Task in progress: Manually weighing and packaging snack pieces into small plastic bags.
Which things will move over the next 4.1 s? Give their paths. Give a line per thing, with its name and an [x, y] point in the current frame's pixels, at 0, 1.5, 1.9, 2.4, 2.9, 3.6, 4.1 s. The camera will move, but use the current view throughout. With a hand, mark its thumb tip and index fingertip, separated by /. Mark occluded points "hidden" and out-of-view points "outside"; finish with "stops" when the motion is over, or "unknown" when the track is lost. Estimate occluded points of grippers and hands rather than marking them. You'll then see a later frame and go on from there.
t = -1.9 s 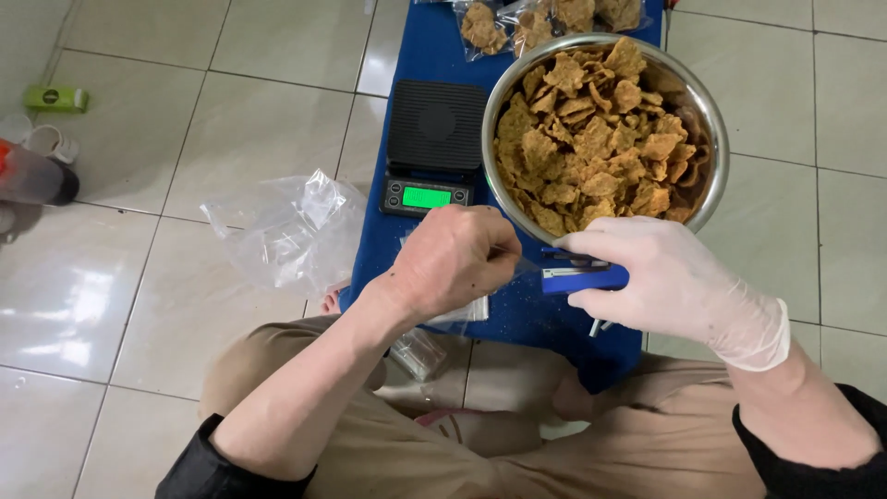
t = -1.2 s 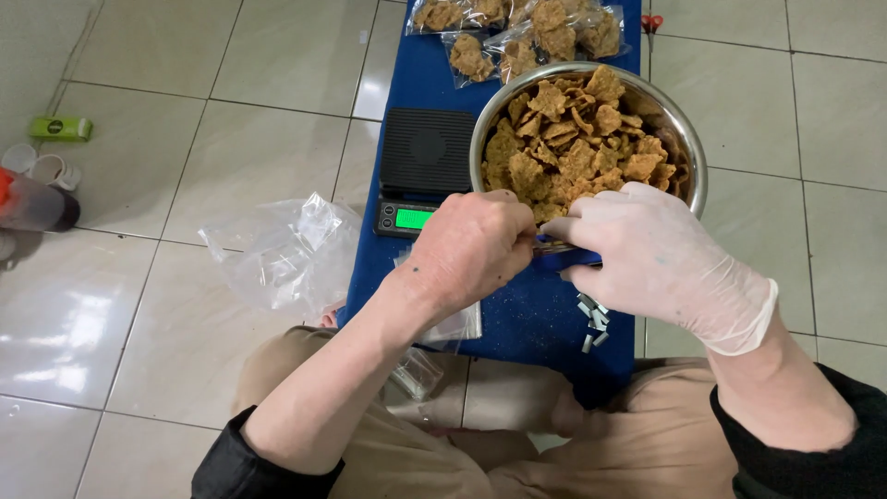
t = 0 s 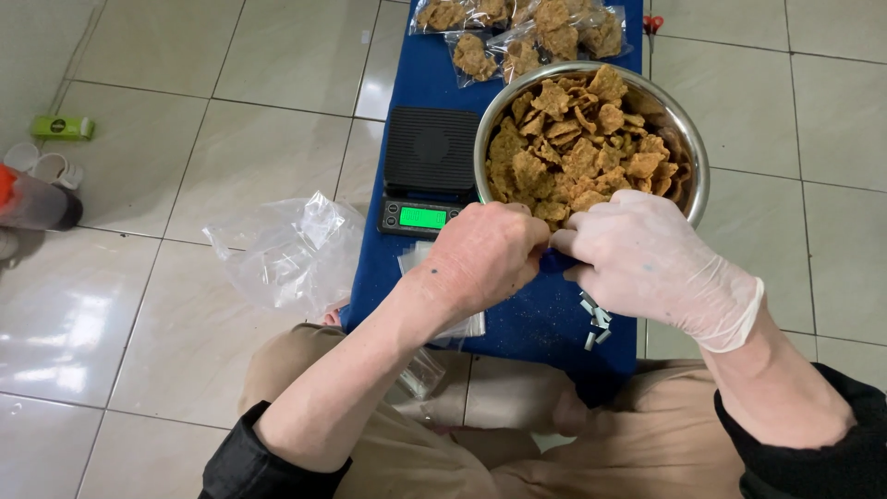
small clear plastic snack bag: hidden [548, 250] [546, 260] [543, 269] [544, 259] [535, 256] [525, 240]
blue stapler: [557, 259] [580, 255] [579, 257] [582, 258] [581, 258] [579, 261] [590, 245]
left hand: [529, 257]/[526, 251] [536, 241]/[548, 238] [541, 248]/[552, 251] [544, 252]/[560, 244] [531, 243]/[547, 246] [559, 274]/[549, 257] [515, 246]/[545, 217]
right hand: [574, 261]/[579, 258] [588, 258]/[589, 247] [590, 256]/[603, 257] [586, 256]/[606, 261] [582, 267]/[583, 246] [589, 260]/[604, 260] [579, 260]/[563, 209]

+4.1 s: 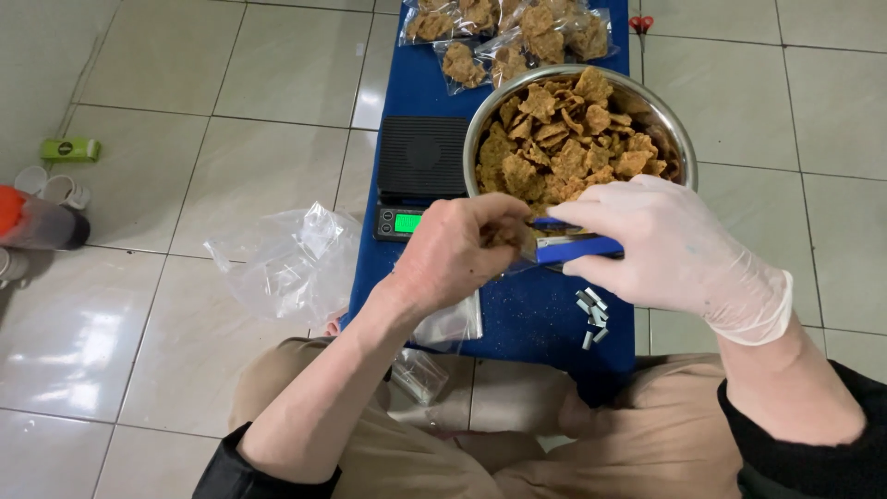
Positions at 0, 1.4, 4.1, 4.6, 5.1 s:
small clear plastic snack bag: [511, 243] [512, 220] hidden hidden hidden
blue stapler: [575, 245] [537, 300] stops
left hand: [502, 250]/[529, 220] [489, 192]/[489, 191] unknown
right hand: [565, 261]/[547, 212] [560, 268]/[559, 217] [663, 258]/[660, 212] [660, 262]/[655, 219] [640, 253]/[639, 226]

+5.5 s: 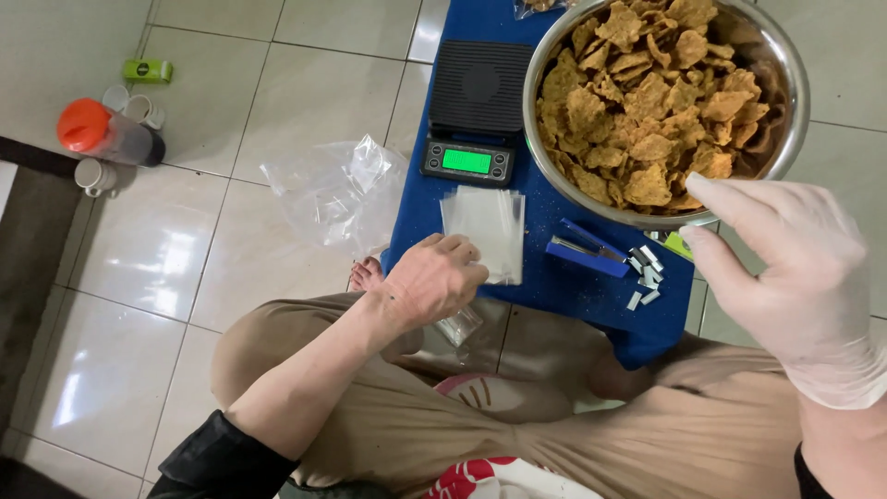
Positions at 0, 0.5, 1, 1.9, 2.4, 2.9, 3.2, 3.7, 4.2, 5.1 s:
small clear plastic snack bag: [482, 236] [497, 228] [514, 237] [521, 190] [507, 214] [485, 214] [477, 196] [494, 188] [499, 183] [507, 179]
left hand: [471, 273]/[463, 283] [478, 234]/[484, 238] [478, 253]/[483, 252] [517, 213]/[491, 226] [513, 207]/[494, 233] [480, 198]/[465, 224] [468, 173]/[452, 199] [490, 165]/[473, 184] [499, 157]/[484, 179] [498, 149]/[485, 174]
right hand: [693, 214]/[694, 187] [641, 230]/[642, 198] [550, 233]/[539, 223] [550, 209]/[535, 190] [621, 141]/[603, 121] [692, 114]/[684, 93] [707, 107]/[703, 80] [600, 100]/[587, 77] [588, 121]/[573, 104] [592, 153]/[571, 116]

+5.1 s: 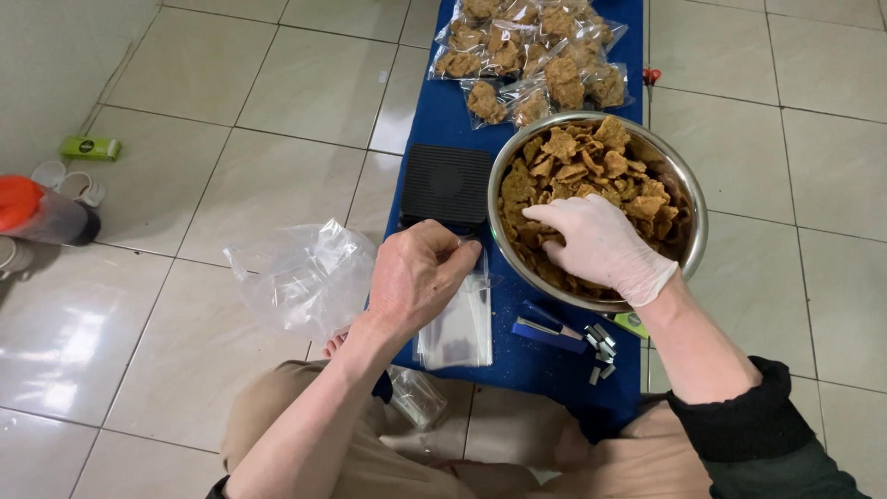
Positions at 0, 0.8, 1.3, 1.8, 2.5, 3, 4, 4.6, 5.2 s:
small clear plastic snack bag: [478, 269] [495, 266] [512, 263] [519, 269] [519, 277] [521, 276] [528, 284] [537, 254] [538, 259]
golden fried snack pieces: hidden [524, 231] [542, 250] [546, 249] [545, 244] [548, 242] [550, 256] [566, 227] [567, 235]
left hand: [472, 245]/[461, 266] [493, 237]/[491, 252] [507, 244]/[504, 256] [517, 261]/[516, 229] [534, 260]/[526, 224] [532, 247]/[520, 226] [548, 256]/[537, 235] [553, 226]/[547, 210] [557, 236]/[553, 221]
right hand: [547, 244]/[527, 212] [528, 252]/[517, 207] [539, 252]/[508, 229] [552, 260]/[526, 230] [554, 255]/[545, 223] [565, 257]/[556, 220] [555, 260]/[542, 232] [588, 230]/[573, 206] [589, 235]/[575, 212]

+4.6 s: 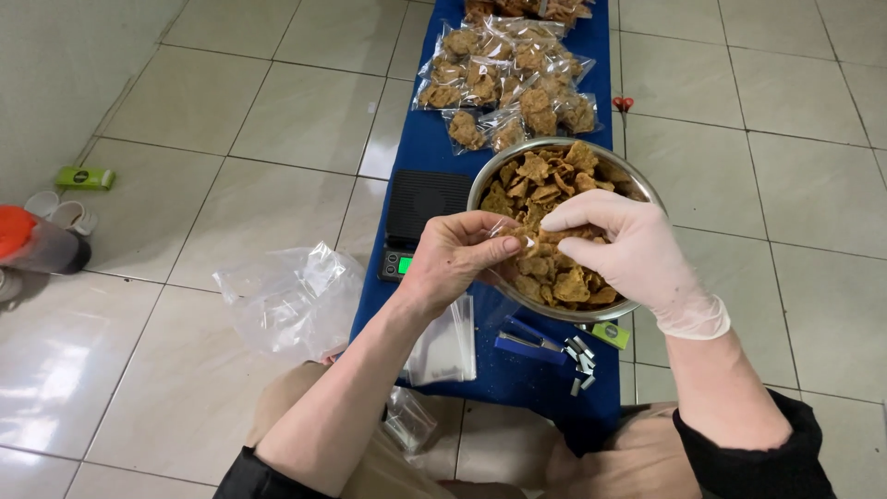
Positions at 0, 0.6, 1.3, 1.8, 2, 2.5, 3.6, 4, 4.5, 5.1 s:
small clear plastic snack bag: [513, 269] [515, 274] [512, 276] [504, 287] [504, 289] [498, 283] [520, 268] [521, 270] [529, 279] [524, 285]
golden fried snack pieces: [538, 243] [539, 250] [542, 245] [508, 276] [505, 280] [494, 276] [508, 267] [516, 268] [526, 283] [523, 296]
left hand: [526, 242]/[521, 227] [531, 251]/[527, 238] [537, 245]/[535, 228] [531, 245]/[527, 230] [531, 243]/[524, 234] [523, 233]/[518, 230] [522, 301]/[523, 269] [541, 296]/[538, 262] [546, 300]/[552, 274] [551, 308]/[555, 282]
right hand: [558, 246]/[544, 224] [559, 250]/[545, 229] [547, 251]/[532, 230] [543, 259]/[537, 237] [536, 252]/[531, 235] [534, 236]/[528, 234] [540, 261]/[516, 239] [528, 256]/[518, 245] [541, 268]/[533, 258] [539, 278]/[526, 273]

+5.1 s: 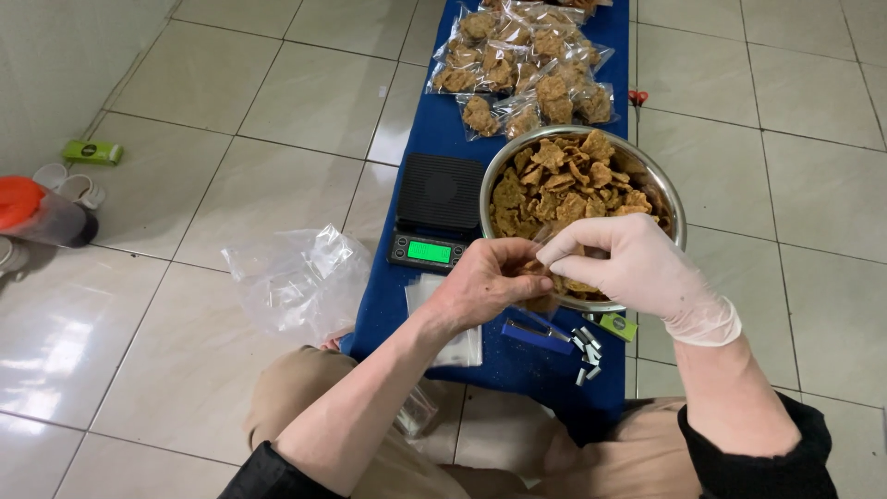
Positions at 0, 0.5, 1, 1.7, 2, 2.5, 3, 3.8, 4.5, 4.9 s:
small clear plastic snack bag: [538, 272] [535, 279] [473, 220] [523, 253] [528, 266] [524, 264] [499, 235] [488, 226] [524, 259] [538, 273]
golden fried snack pieces: [536, 283] [530, 292] [472, 237] [510, 262] [514, 271] [507, 268] [481, 239] [470, 228] [500, 264] [530, 276]
golden fried snack piece: hidden hidden hidden [607, 205] [573, 235] [534, 273] [515, 240] [491, 228] [526, 264] [542, 282]
golden fried snack piece: hidden hidden hidden hidden hidden hidden hidden [544, 238] [568, 239] [545, 267]
left hand: [564, 295]/[569, 270] [560, 293]/[555, 284] [493, 233]/[493, 216] [526, 291]/[539, 254] [525, 298]/[543, 256] [532, 292]/[535, 257] [511, 258]/[510, 218] [503, 248]/[496, 217] [524, 279]/[526, 251] [548, 301]/[550, 284]
right hand: [553, 265]/[540, 259] [561, 260]/[542, 252] [597, 231]/[585, 227] [624, 206]/[619, 195] [589, 234]/[588, 234] [548, 274]/[541, 276] [597, 218]/[584, 197] [555, 236]/[553, 237] [581, 248]/[573, 253] [561, 255]/[549, 261]

